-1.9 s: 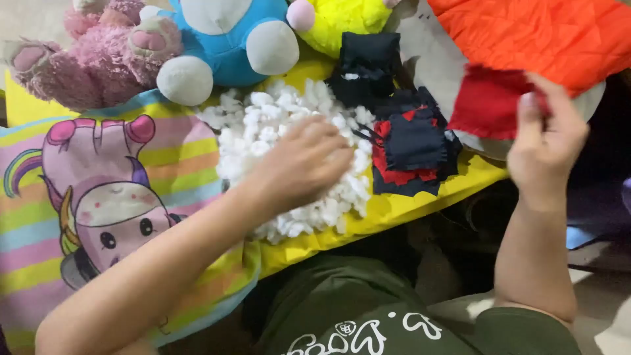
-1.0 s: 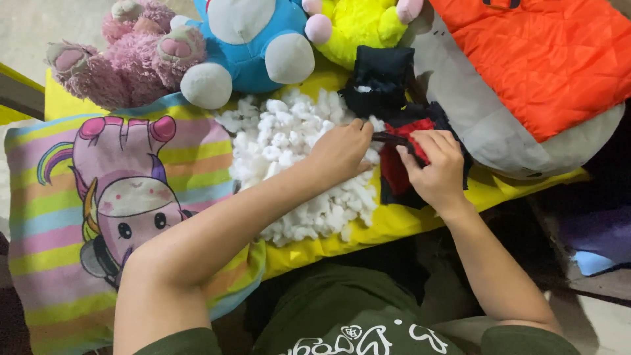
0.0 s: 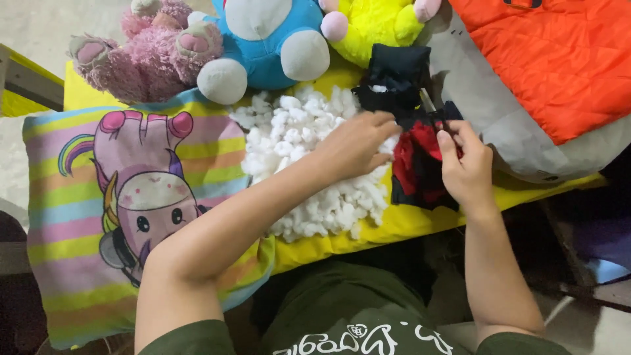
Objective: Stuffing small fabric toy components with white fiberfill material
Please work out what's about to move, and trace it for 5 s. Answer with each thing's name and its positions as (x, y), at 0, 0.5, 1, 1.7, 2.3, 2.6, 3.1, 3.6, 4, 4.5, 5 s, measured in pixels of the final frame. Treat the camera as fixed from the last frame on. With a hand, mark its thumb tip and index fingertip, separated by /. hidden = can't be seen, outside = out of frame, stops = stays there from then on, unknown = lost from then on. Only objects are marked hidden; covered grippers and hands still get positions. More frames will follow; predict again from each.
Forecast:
black thread snips: (434, 113) (413, 143) (595, 180) (550, 168) (430, 153) (389, 107) (399, 71) (379, 96) (345, 94) (288, 106) (295, 116)
dark navy fabric pouch: (386, 97) (386, 97) (386, 97) (386, 97) (386, 97) (386, 97) (386, 97) (373, 99) (326, 86) (265, 114) (259, 112)
left hand: (388, 160)/(394, 132) (378, 134)/(368, 127) (457, 143)/(458, 135) (484, 150)/(486, 143) (284, 118)/(285, 111) (286, 123)/(280, 119) (261, 116)/(268, 109) (261, 130)/(253, 124) (266, 126)/(250, 106) (268, 129)/(252, 96) (266, 128)/(242, 94)
right hand: (441, 134)/(436, 131) (433, 142)/(424, 137) (599, 183)/(601, 174) (555, 174)/(542, 164) (433, 160)/(419, 164) (395, 114)/(381, 112) (391, 57)/(398, 66) (387, 109)/(388, 85) (338, 83)/(345, 76) (307, 87)/(291, 100) (290, 116)/(293, 96)

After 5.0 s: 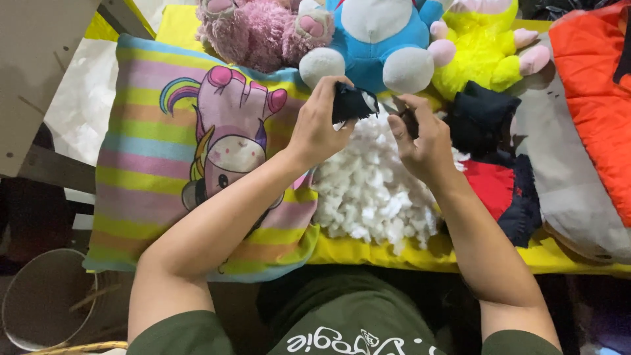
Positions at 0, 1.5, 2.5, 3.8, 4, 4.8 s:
black thread snips: (405, 118) (399, 117) (389, 130) (399, 127) (397, 126) (393, 129)
dark navy fabric pouch: (353, 104) (351, 102) (366, 120) (350, 104) (357, 112) (362, 116)
left hand: (351, 120)/(350, 82) (347, 113)/(352, 80) (359, 113)/(375, 101) (344, 104)/(352, 85) (351, 110)/(359, 93) (354, 108)/(361, 92)
right hand: (391, 117)/(397, 99) (385, 117)/(388, 101) (377, 128)/(381, 130) (391, 132)/(393, 120) (387, 129)/(389, 119) (391, 132)/(391, 127)

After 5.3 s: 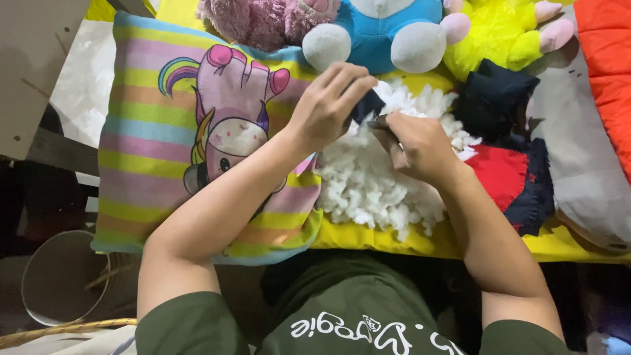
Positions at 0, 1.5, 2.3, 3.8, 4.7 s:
black thread snips: (384, 127) (380, 132) (381, 131) (408, 124) (397, 127)
dark navy fabric pouch: (367, 105) (357, 92) (346, 81) (370, 105) (375, 118)
left hand: (366, 98)/(373, 79) (354, 84)/(364, 68) (342, 80)/(353, 56) (366, 115)/(371, 85) (372, 113)/(379, 102)
right hand: (382, 134)/(381, 127) (377, 137)/(379, 135) (377, 135)/(378, 131) (388, 121)/(392, 110) (379, 124)/(383, 121)

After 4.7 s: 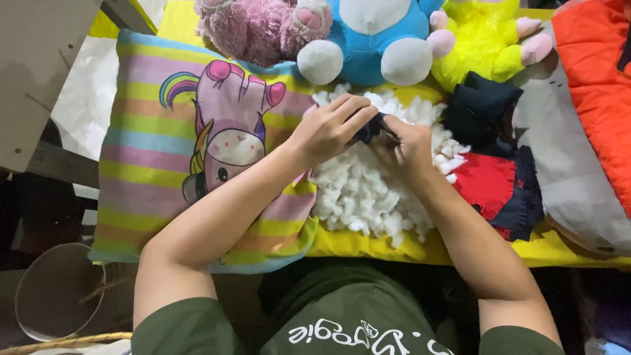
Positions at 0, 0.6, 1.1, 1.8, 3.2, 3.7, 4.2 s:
black thread snips: (390, 136) (415, 130) (415, 135) (405, 137) (401, 138) (423, 127) (440, 128)
dark navy fabric pouch: (369, 127) (361, 106) (356, 100) (374, 120) (374, 124) (384, 110) (348, 56)
left hand: (366, 122)/(372, 112) (349, 111)/(360, 87) (342, 106)/(350, 82) (365, 114)/(371, 113) (366, 115)/(376, 106) (362, 114)/(366, 90) (332, 75)/(325, 72)
right hand: (373, 133)/(377, 130) (395, 115)/(399, 114) (394, 123)/(396, 110) (371, 127)/(380, 117) (380, 131)/(384, 131) (405, 112)/(405, 123) (422, 110)/(424, 121)

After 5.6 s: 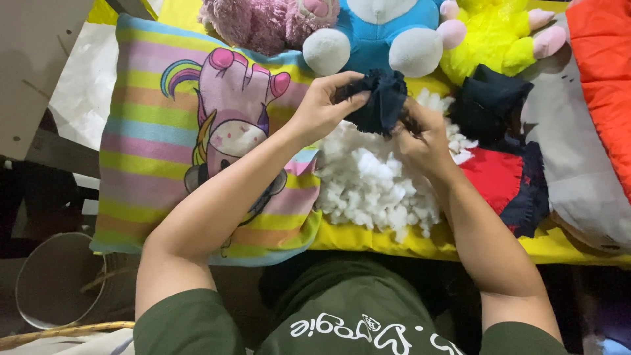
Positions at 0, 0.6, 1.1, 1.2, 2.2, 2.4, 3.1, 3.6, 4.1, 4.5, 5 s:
black thread snips: (411, 124) (412, 123) (414, 133) (414, 133) (458, 88) (465, 81) (490, 110) (424, 111) (431, 118) (439, 106) (444, 105)
dark navy fabric pouch: (377, 101) (368, 98) (336, 65) (337, 67) (350, 67) (350, 68) (351, 72) (372, 90) (392, 95) (398, 99) (405, 89)
left hand: (367, 95)/(373, 86) (356, 85)/(362, 88) (325, 56)/(328, 54) (326, 60)/(329, 53) (339, 60)/(340, 49) (338, 63)/(338, 48) (342, 63)/(341, 53) (357, 85)/(360, 68) (325, 88)/(355, 73) (347, 102)/(368, 98) (332, 83)/(340, 76)
right hand: (395, 117)/(387, 116) (391, 111)/(388, 117) (399, 134)/(375, 106) (397, 129)/(376, 106) (436, 73)/(429, 58) (451, 83)/(439, 34) (485, 83)/(463, 74) (399, 112)/(402, 93) (409, 106)/(410, 112) (431, 109)/(419, 100) (436, 100)/(430, 88)

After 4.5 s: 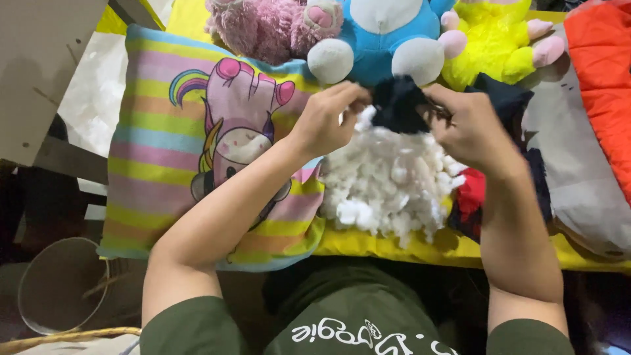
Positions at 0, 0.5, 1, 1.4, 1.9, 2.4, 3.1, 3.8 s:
black thread snips: (440, 111) (445, 111) (497, 91) (445, 116) (438, 128) (438, 130) (451, 126) (549, 185)
dark navy fabric pouch: (399, 105) (406, 95) (460, 57) (393, 96) (395, 104) (394, 102) (394, 104) (390, 87)
left hand: (350, 108)/(371, 103) (336, 89)/(344, 82) (371, 107)/(366, 75) (363, 104)/(362, 93) (365, 110)/(368, 98) (364, 106)/(366, 96) (364, 108)/(363, 99) (365, 102)/(363, 93)
right hand: (433, 114)/(420, 106) (436, 105)/(431, 94) (487, 71)/(478, 62) (423, 102)/(412, 111) (418, 125)/(417, 121) (419, 108)/(419, 115) (436, 104)/(425, 107) (522, 161)/(532, 142)

